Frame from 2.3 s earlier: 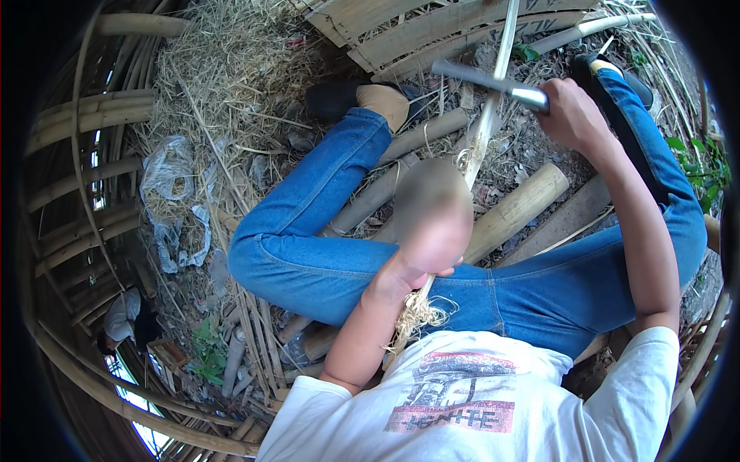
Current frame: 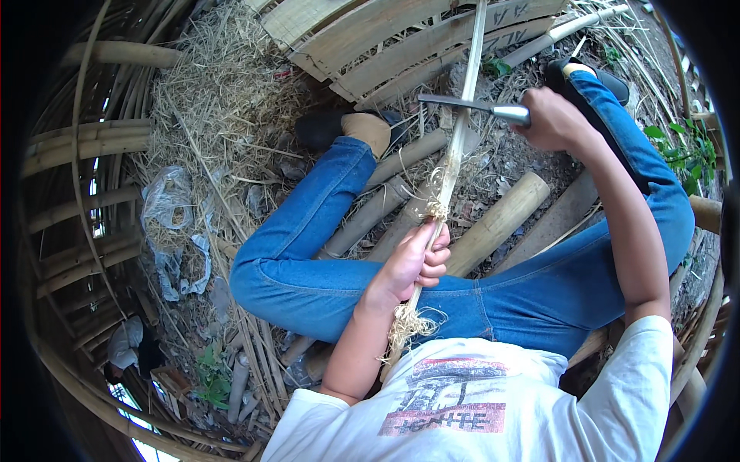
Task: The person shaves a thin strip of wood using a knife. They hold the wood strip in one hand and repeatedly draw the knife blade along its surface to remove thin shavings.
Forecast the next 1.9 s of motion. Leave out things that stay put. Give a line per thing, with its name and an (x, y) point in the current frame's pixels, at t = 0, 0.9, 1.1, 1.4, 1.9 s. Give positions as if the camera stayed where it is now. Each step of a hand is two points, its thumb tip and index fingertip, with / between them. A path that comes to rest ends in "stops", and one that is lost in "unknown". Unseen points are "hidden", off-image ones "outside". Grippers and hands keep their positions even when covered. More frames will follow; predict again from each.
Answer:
knife with silver handle: (483, 107) (481, 110) (485, 92) (482, 96) (486, 75)
right hand: (520, 124)/(529, 116) (519, 119)/(530, 111) (516, 121)/(527, 112) (516, 117)/(529, 109) (521, 105)/(529, 96)

